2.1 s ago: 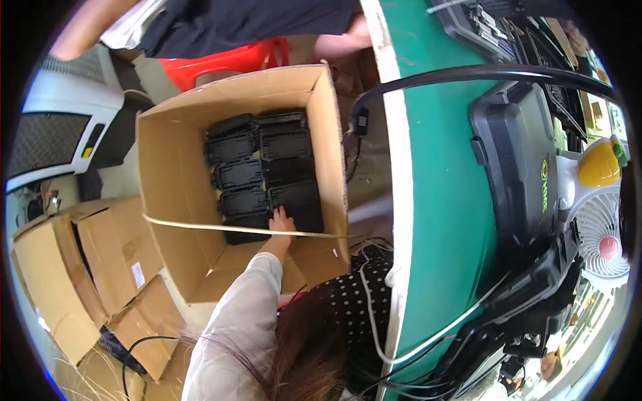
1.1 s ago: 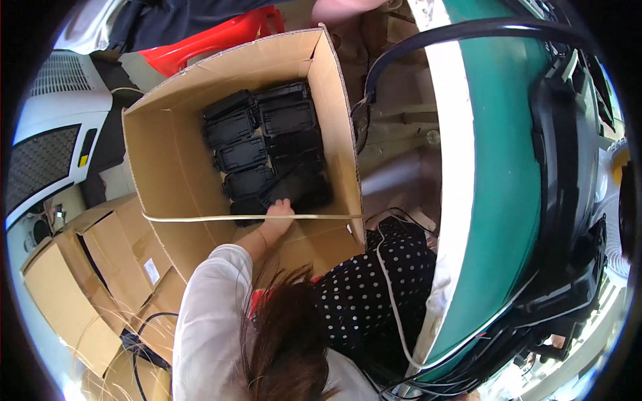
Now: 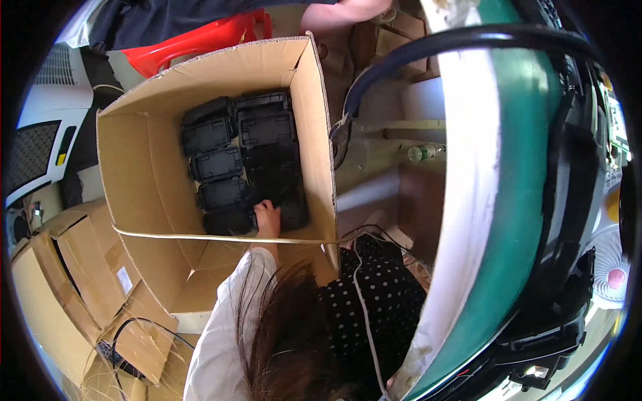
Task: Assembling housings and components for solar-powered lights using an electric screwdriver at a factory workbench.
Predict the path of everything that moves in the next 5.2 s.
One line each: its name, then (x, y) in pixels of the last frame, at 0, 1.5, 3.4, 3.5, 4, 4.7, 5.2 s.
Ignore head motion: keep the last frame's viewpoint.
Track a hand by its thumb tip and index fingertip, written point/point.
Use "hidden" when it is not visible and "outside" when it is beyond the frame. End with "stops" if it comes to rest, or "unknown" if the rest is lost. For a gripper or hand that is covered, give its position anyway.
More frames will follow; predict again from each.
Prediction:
black plastic housing shell: (278, 209) (251, 251) outside outside (564, 350) (552, 295) (543, 329)
black plastic housing shell: hidden (258, 254) outside outside (537, 363) (527, 360) (527, 360)
black solar panel with cable: hidden hidden (587, 272) (587, 272) (587, 272) (587, 272) (574, 227)
left hand: (298, 213)/(296, 207) (241, 262)/(245, 253) outside outside (548, 317)/(549, 319) (519, 328)/(544, 324) (459, 351)/(487, 343)
right hand: outside/(438, 398) (430, 389)/(434, 391) outside outside (546, 333)/(548, 319) (548, 289)/(546, 282) (564, 221)/(561, 225)

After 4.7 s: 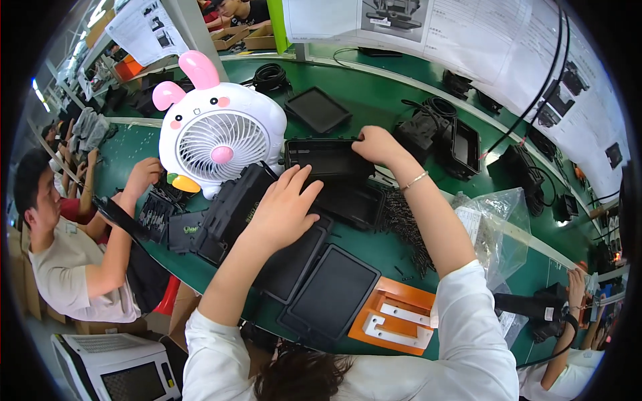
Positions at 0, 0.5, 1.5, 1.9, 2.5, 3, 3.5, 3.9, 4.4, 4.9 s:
black plastic housing shell: (327, 159) (380, 153) (380, 153) (380, 153) (380, 153) (380, 153) (380, 153) (380, 153) (382, 149) (402, 153)
black solar panel with cable: (318, 109) (316, 111) (373, 96) (324, 300) (305, 305) (298, 287) (331, 297) (439, 310) (426, 309) (426, 309)
left hand: (313, 215)/(319, 183) (317, 273)/(316, 248) (319, 256)/(313, 234) (246, 352)/(244, 271) (293, 346)/(304, 343) (278, 336)/(288, 332) (280, 350)/(282, 327) (291, 386)/(299, 383) (362, 133)/(346, 130) (365, 107)/(370, 92)
right hand: (354, 145)/(361, 141) (322, 116)/(341, 108) (398, 83)/(407, 61) (358, 272)/(333, 237) (355, 334)/(333, 293) (339, 321)/(320, 286) (345, 329)/(339, 321) (454, 314)/(465, 306) (398, 351)/(406, 334) (517, 359)/(538, 284)

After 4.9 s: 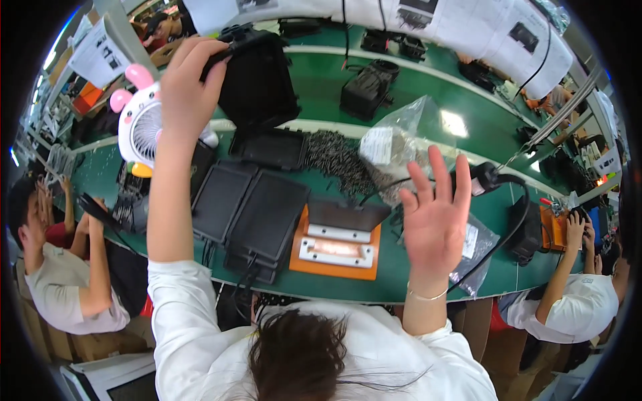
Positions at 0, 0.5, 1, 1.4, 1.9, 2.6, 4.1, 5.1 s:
black plastic housing shell: (256, 80) (268, 269) (361, 266) (344, 253) (354, 260) (353, 257) (363, 249) (362, 250)
black solar panel with cable: (346, 215) (346, 215) (346, 215) (344, 217) (345, 230) (344, 224) (353, 220) (350, 222)
black electric screwdriver: (480, 178) (480, 178) (480, 178) (480, 178) (480, 178) (480, 178) (480, 178) (443, 189)
left hand: (225, 62)/(224, 52) (275, 319)/(267, 321) (292, 254)/(290, 202) (305, 231)/(320, 204) (311, 206)/(323, 196) (344, 181)/(346, 177) (340, 232)/(352, 187) (365, 233)/(357, 211)
right hand: (454, 233)/(454, 155) (330, 307)/(366, 241) (377, 275)/(384, 246) (367, 259)/(365, 224) (380, 263)/(374, 236) (367, 261)/(363, 237) (450, 253)/(476, 220) (613, 194)/(524, 68)

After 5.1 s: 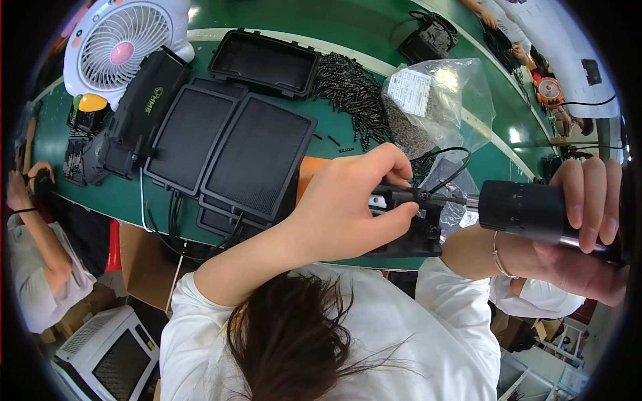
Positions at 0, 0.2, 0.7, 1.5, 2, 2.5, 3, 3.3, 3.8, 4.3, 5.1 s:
black plastic housing shell: (406, 233) (408, 233) (394, 233) (407, 232) (408, 216) (382, 198) (376, 197) (380, 261) (286, 353) (304, 342) (274, 92)
black solar panel with cable: (396, 193) (397, 194) (386, 192) (397, 192) (395, 182) (374, 169) (363, 166) (388, 197) (373, 239) (380, 212) (293, 51)
black electric screwdriver: (542, 214) (543, 214) (546, 214) (535, 192) (538, 209) (521, 211) (511, 184) stops
left hand: (409, 209)/(403, 179) (406, 210)/(404, 178) (400, 211)/(406, 183) (405, 207)/(406, 174) (399, 176)/(406, 166) (349, 220)/(343, 188) (333, 197)/(343, 182) (373, 241)/(375, 223) (232, 312)/(254, 306) (273, 300)/(271, 294) (213, 100)/(186, 75)

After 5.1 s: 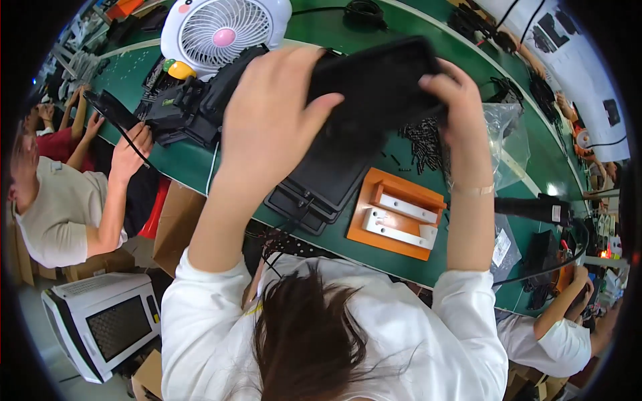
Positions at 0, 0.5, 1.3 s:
black plastic housing shell: (356, 110) (413, 27) (413, 27)
black solar panel with cable: (376, 80) (418, 22) (418, 22)
black solar panel with cable: (329, 170) (337, 156) (429, 197)
left hand: (325, 99)/(316, 74) (307, 208)/(301, 207) (179, 87)/(170, 91)
right hand: (424, 80)/(424, 62) (390, 49)/(379, 35) (449, 210)/(457, 200)

